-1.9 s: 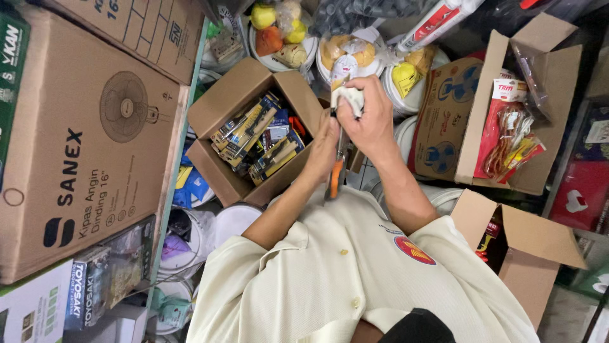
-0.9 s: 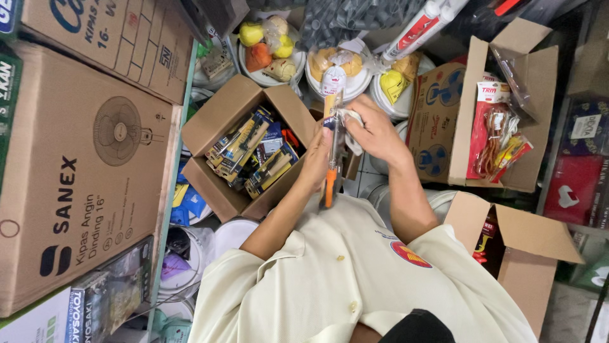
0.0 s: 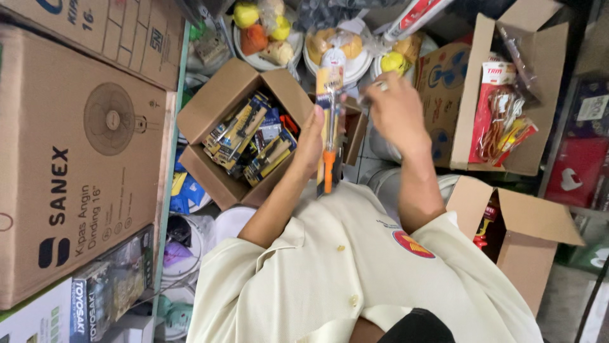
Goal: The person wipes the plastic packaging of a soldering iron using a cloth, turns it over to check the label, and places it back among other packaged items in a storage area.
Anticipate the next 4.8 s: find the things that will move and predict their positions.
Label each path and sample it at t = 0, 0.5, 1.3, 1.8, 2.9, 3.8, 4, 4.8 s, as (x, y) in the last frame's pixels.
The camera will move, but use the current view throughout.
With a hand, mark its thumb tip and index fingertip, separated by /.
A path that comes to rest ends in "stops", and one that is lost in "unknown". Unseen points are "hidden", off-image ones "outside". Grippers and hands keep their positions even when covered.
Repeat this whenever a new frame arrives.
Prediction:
white cloth: (373, 92) (349, 95) (331, 141) (359, 100) (360, 114) (329, 123) (325, 142) (367, 105)
packaged soldering iron with orange handle: (329, 131) (332, 134) (324, 130) (334, 131) (312, 100) (311, 101) (286, 87) (293, 92)
left hand: (317, 109)/(337, 100) (321, 109)/(340, 102) (315, 116)/(331, 112) (324, 113)/(346, 113) (295, 83)/(330, 80) (298, 88)/(308, 80) (259, 69)/(288, 59) (252, 63)/(305, 57)
right hand: (372, 103)/(364, 92) (338, 109)/(334, 91) (330, 159)/(322, 147) (360, 111)/(353, 96) (353, 127)/(350, 113) (326, 140)/(318, 126) (327, 160)/(315, 148) (361, 110)/(360, 95)

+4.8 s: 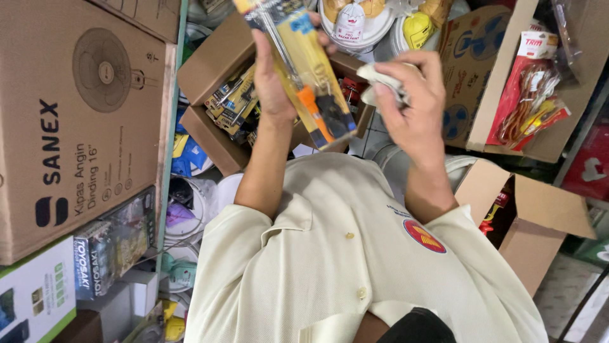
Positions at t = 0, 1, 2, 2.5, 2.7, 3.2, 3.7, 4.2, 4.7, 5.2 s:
white cloth: (383, 84) (376, 135) (394, 88) (383, 76) (385, 76) (380, 80) (351, 63) (382, 143) (415, 132) (450, 129)
packaged soldering iron with orange handle: (299, 67) (253, 52) (353, 85) (349, 97) (351, 102) (351, 104) (345, 103) (317, 69) (426, 75) (460, 60)
left hand: (252, 31)/(313, 25) (207, 47)/(236, 12) (356, 85)/(351, 49) (355, 89)/(359, 63) (357, 89)/(362, 69) (356, 87)/(363, 68) (333, 74)/(345, 57) (299, 44)/(313, 30) (408, 93)/(407, 45) (428, 91)/(432, 73)
right hand: (375, 89)/(376, 72) (350, 131)/(359, 119) (403, 83)/(407, 50) (369, 69)/(372, 35) (369, 71)/(373, 38) (370, 74)/(371, 46) (353, 82)/(348, 60) (368, 140)/(375, 130) (400, 125)/(398, 112) (451, 104)/(449, 110)

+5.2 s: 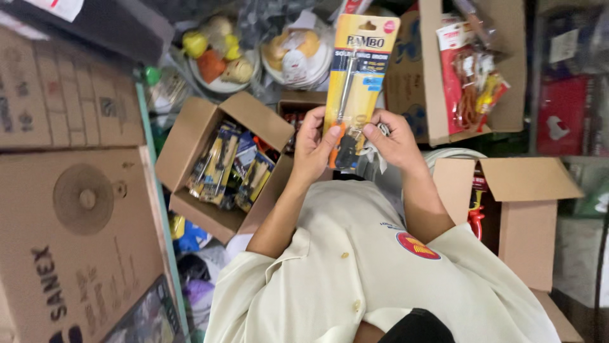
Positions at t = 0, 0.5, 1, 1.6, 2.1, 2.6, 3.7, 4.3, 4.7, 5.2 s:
white cloth: (375, 147) (411, 97) outside outside outside outside (308, 133) (281, 153) (271, 166) (275, 166)
packaged soldering iron with orange handle: (356, 91) (401, 32) outside outside outside outside hidden hidden hidden hidden
packaged soldering iron with wooden handle: (255, 181) (255, 181) (255, 181) (255, 181) (255, 181) (255, 181) (255, 181) (255, 181) (224, 174) (204, 172)
left hand: (338, 126)/(336, 110) (385, 77)/(379, 63) outside outside outside outside (304, 137)/(286, 114) (247, 182)/(235, 172) (244, 178)/(227, 163) (229, 180)/(208, 161)
right hand: (365, 127)/(367, 131) (391, 109)/(428, 50) outside outside outside outside (308, 120)/(304, 116) (271, 132)/(274, 138) (269, 146)/(269, 152) (268, 152)/(270, 157)

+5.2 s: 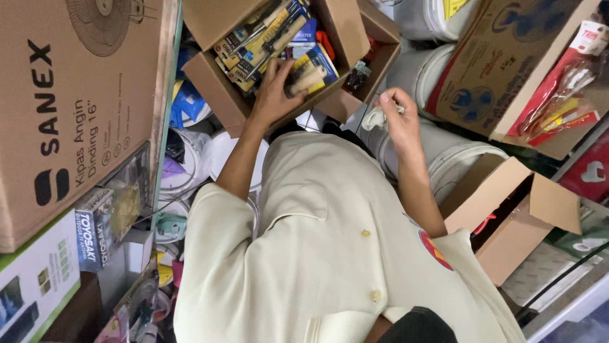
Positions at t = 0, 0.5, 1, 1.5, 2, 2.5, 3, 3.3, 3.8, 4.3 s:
white cloth: (379, 116) (398, 129) (396, 156) (453, 98) (448, 107) (483, 106) (474, 83) (490, 79) (477, 70) (471, 70)
packaged soldering iron with wooden handle: (297, 76) (343, 49) (370, 36) (372, 86) (384, 94) (384, 90) (390, 99) stops
left hand: (305, 94)/(294, 57) (361, 99)/(364, 46) (352, 11)/(431, 5) (389, 60)/(428, 35) (427, 65)/(458, 21) (420, 48)/(452, 22) (444, 80)/(466, 26) (447, 80)/(456, 32) (463, 95)/(474, 39) (444, 95)/(452, 52)
right hand: (383, 96)/(377, 102) (402, 98)/(390, 78) (400, 143)/(398, 108) (459, 90)/(488, 61) (437, 98)/(464, 74) (478, 97)/(509, 83) (464, 74)/(484, 62) (481, 72)/(502, 62) (483, 68)/(484, 62) (464, 66)/(472, 58)

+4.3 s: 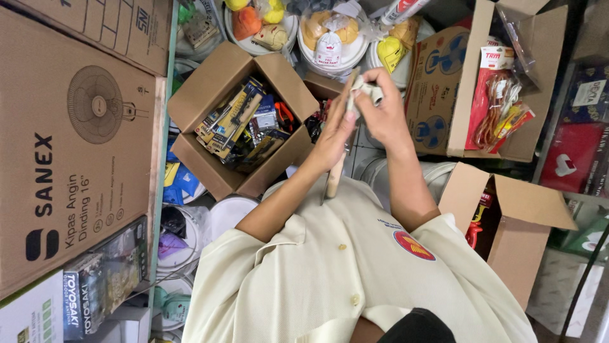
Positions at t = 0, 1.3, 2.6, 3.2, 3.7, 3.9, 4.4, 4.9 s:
white cloth: (365, 92) (371, 100) (345, 122) (341, 160) (337, 120) (340, 127) (370, 96) (347, 127)
packaged soldering iron with wooden handle: (343, 135) (335, 114) (313, 94) (292, 85) (314, 91) (314, 89) (336, 104) (315, 93)
left hand: (353, 115)/(351, 84) (320, 98)/(351, 102) (297, 79)/(325, 74) (265, 62)/(298, 48) (299, 76)/(324, 64) (297, 77)/(326, 65) (323, 93)/(345, 88) (295, 77)/(322, 64)
right hand: (359, 91)/(363, 84) (370, 97)/(363, 83) (343, 122)/(338, 107) (341, 154)/(329, 142) (333, 114)/(330, 102) (339, 123)/(333, 112) (369, 86)/(365, 72) (344, 114)/(339, 98)

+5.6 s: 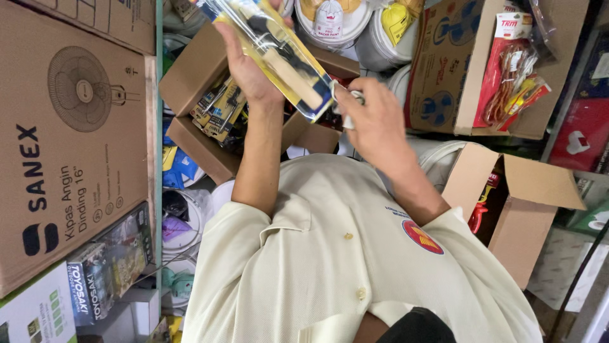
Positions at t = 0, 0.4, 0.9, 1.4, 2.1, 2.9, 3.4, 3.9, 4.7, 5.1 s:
white cloth: (348, 107) (330, 120) (372, 107) (380, 130) (342, 67) (368, 133) (426, 138) (465, 97) outside outside
packaged soldering iron with wooden handle: (270, 50) (255, 39) (274, 53) (355, 88) (340, 108) (367, 91) (410, 107) (491, 27) outside outside
left hand: (215, 28)/(260, 3) (219, 31)/(248, 1) (260, 42)/(285, 21) (337, 81)/(333, 46) (314, 87)/(346, 80) (348, 85)/(357, 51) (399, 124)/(400, 77) (465, 63)/(468, 3) outside outside
right hand: (347, 113)/(337, 93) (337, 117)/(326, 100) (363, 101)/(370, 85) (357, 127)/(350, 92) (342, 79)/(341, 62) (346, 133)/(365, 103) (411, 127)/(418, 128) (443, 96)/(515, 44) outside outside

